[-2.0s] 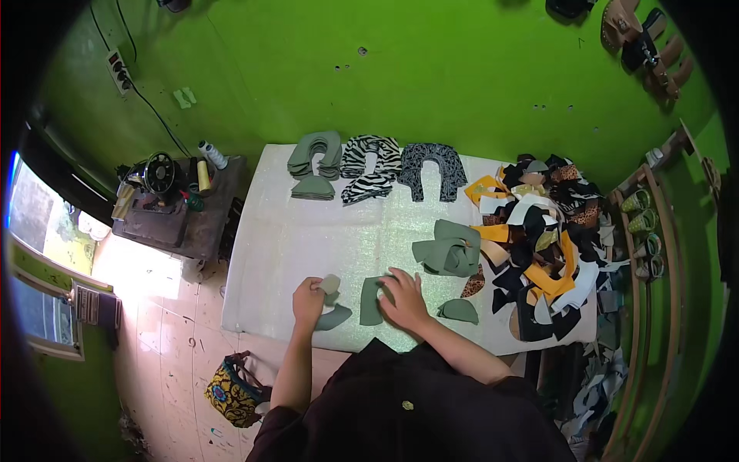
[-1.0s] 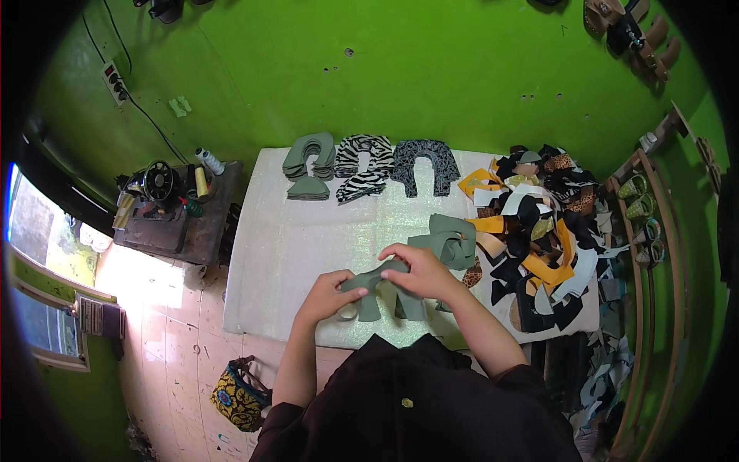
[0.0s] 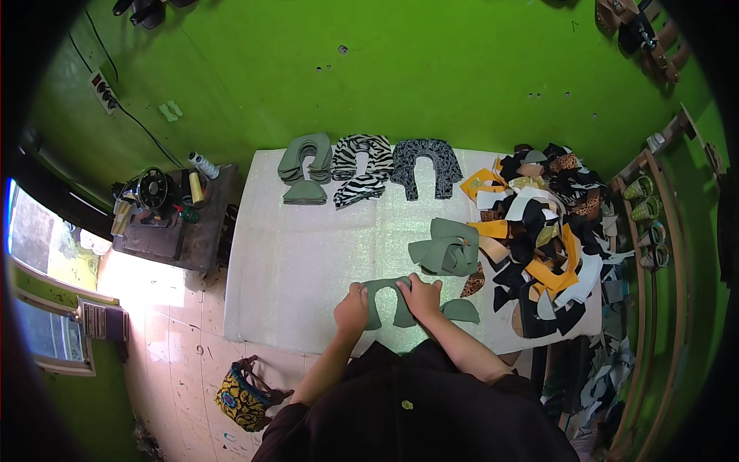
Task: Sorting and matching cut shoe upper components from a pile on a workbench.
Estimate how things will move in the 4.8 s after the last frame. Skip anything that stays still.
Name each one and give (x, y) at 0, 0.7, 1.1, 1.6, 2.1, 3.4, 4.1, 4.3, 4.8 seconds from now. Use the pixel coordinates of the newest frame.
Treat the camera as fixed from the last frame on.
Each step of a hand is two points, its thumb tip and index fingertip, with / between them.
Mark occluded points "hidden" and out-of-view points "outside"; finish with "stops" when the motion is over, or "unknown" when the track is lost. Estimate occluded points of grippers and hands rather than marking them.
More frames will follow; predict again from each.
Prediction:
green U-shaped shoe upper: (454, 254) (454, 254) (454, 254) (454, 254) (453, 255) (382, 293) (380, 295) (375, 287) (387, 283)
left hand: (365, 292)/(358, 288) (364, 292)/(361, 284) (385, 306)/(378, 286) (377, 301)/(371, 280) (358, 288)/(353, 264) (375, 300)/(373, 296) (373, 311)/(378, 303) (354, 285)/(357, 284) (365, 283)/(360, 281)
right hand: (398, 284)/(410, 283) (397, 283)/(406, 282) (395, 303)/(396, 281) (438, 274)/(437, 262) (466, 256)/(472, 247) (411, 301)/(396, 280) (385, 309)/(381, 295) (394, 293)/(394, 297) (402, 285)/(411, 284)

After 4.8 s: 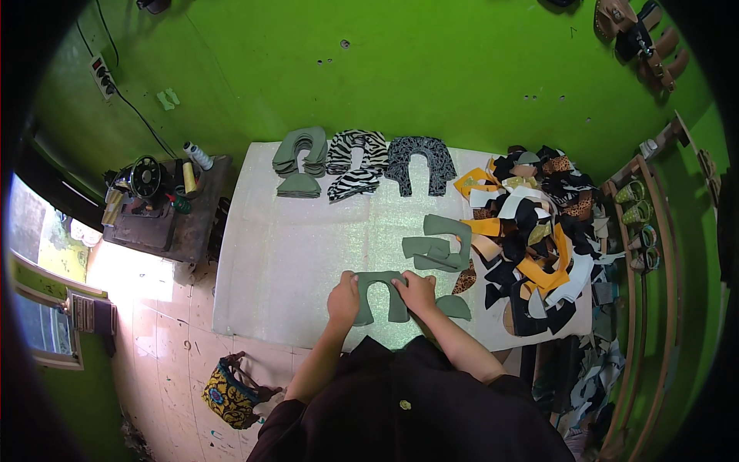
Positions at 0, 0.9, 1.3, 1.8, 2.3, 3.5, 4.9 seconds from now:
green U-shaped shoe upper: (431, 251) (431, 251) (431, 251) (428, 256) (381, 291) (378, 280) (378, 279)
left hand: (357, 278)/(352, 276) (375, 298)/(372, 279) (375, 297)/(370, 278) (359, 278)/(357, 259) (371, 292)/(371, 289) (362, 284)/(352, 283) (345, 278)/(342, 258)
right hand: (393, 281)/(403, 280) (386, 298)/(393, 274) (392, 291)/(399, 271) (434, 261)/(435, 253) (408, 278)/(401, 261) (396, 279)/(404, 277) (455, 255)/(470, 249)

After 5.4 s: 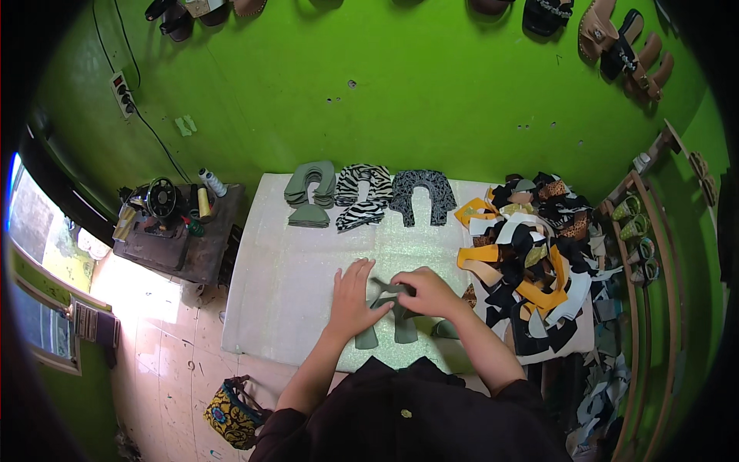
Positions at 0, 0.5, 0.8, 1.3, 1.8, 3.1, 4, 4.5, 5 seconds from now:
green U-shaped shoe upper: (389, 293) (382, 305) (383, 302) (381, 301) (381, 304) (313, 173) stops
left hand: (385, 296)/(374, 264) (373, 312)/(372, 303) (369, 309)/(365, 312) (368, 316)/(351, 307) (372, 321)/(351, 307) (295, 183)/(293, 186) (286, 195)/(280, 184) (376, 302)/(374, 290) (440, 333)/(439, 319)
right hand: (401, 297)/(395, 285) (398, 306)/(402, 296) (396, 302)/(402, 292) (397, 303)/(408, 292) (397, 318)/(406, 307) (333, 185)/(340, 188) (357, 193)/(362, 184) (477, 293)/(477, 285) (456, 339)/(461, 330)

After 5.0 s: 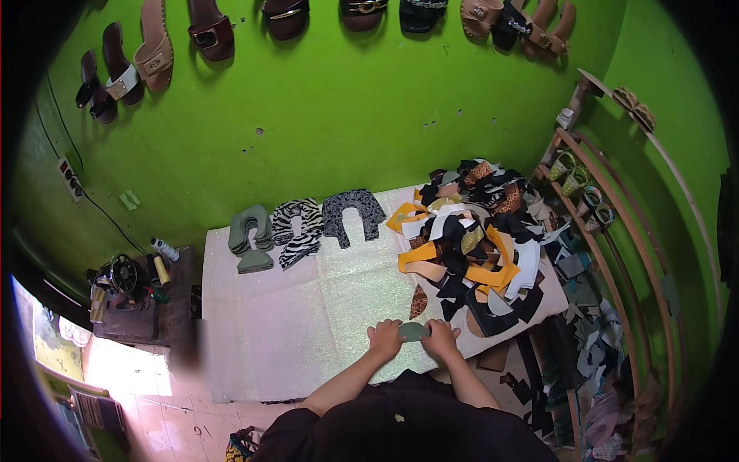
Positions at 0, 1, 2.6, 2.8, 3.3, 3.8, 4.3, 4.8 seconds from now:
stack of green half-moon pieces: (412, 331) (404, 339) (252, 262) (253, 264) (251, 263) (257, 258) stops
left hand: (405, 337)/(401, 324) (395, 339)/(397, 330) (248, 268)/(246, 260) (248, 269)/(249, 268) (249, 274)/(250, 274) (264, 275)/(264, 260) (270, 284)/(264, 272) (349, 275)/(344, 265)
right hand: (423, 338)/(426, 329) (414, 342)/(411, 333) (265, 270)/(268, 248) (262, 278)/(263, 250) (259, 268)/(264, 252) (274, 276)/(270, 249) (420, 294)/(429, 277) (491, 279)/(496, 269)

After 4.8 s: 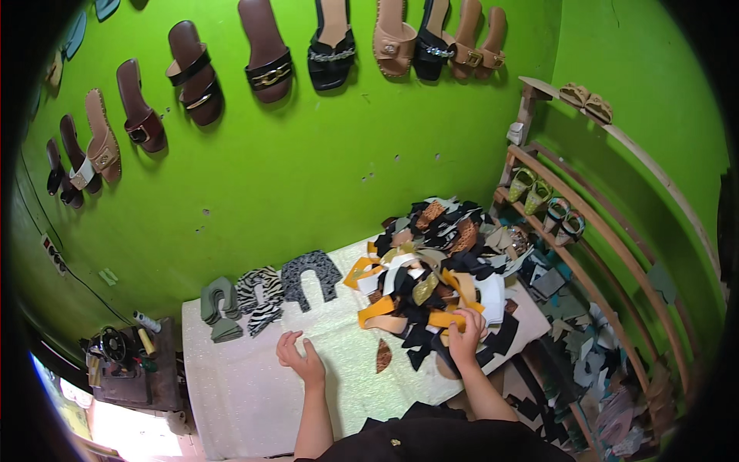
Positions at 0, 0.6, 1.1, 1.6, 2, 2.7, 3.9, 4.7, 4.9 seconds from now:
small green cut pieces: hidden hidden (491, 244) (480, 268) (463, 303) (404, 361) hidden (410, 359) (410, 359)
left hand: (307, 343)/(300, 334) (420, 300)/(421, 292) (421, 299)/(422, 295) (471, 276)/(474, 255) (446, 308)/(450, 301) (410, 348)/(408, 346) (467, 270)/(463, 247) (423, 331)/(423, 310) (437, 302)/(436, 287)
right hand: (452, 325)/(456, 315) (487, 246)/(491, 222) (488, 252)/(488, 246) (479, 271)/(480, 255) (477, 302)/(477, 276) (465, 308)/(461, 303) (500, 231)/(495, 228) (492, 243)/(499, 234) (471, 257)/(483, 233)

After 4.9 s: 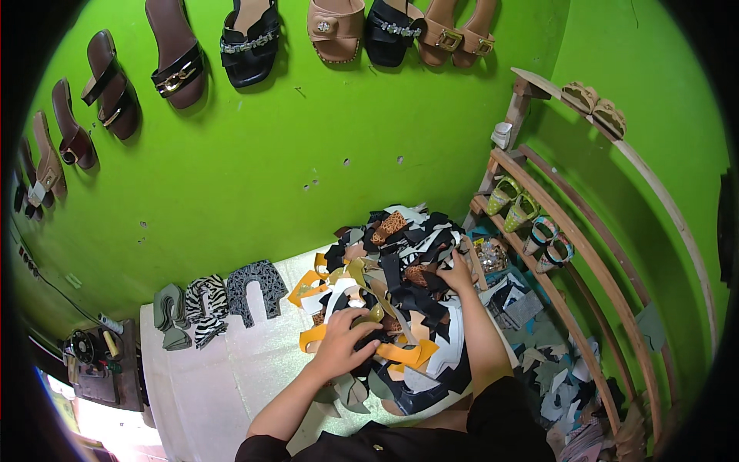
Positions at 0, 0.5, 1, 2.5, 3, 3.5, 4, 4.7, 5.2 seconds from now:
green half-moon piece: hidden hidden (468, 239) (339, 329) (335, 348) (334, 353) (338, 375) hidden hidden
small grey-green cut piece: hidden hidden hidden (439, 273) (424, 297) (417, 306) (352, 384) hidden hidden
left hand: (376, 343)/(377, 325) (401, 339)/(405, 327) (402, 318)/(405, 300) (324, 317)/(338, 308) (320, 333)/(335, 327) (321, 338)/(335, 334) (330, 372)/(330, 361) (360, 340)/(361, 334) (364, 327)/(365, 322)
right hand: (436, 275)/(453, 248) (445, 267)/(446, 267) (466, 246)/(464, 244) (446, 280)/(449, 283) (432, 306)/(434, 306) (429, 302)/(428, 300) (355, 388)/(353, 373) (466, 279)/(469, 270) (484, 267)/(478, 256)

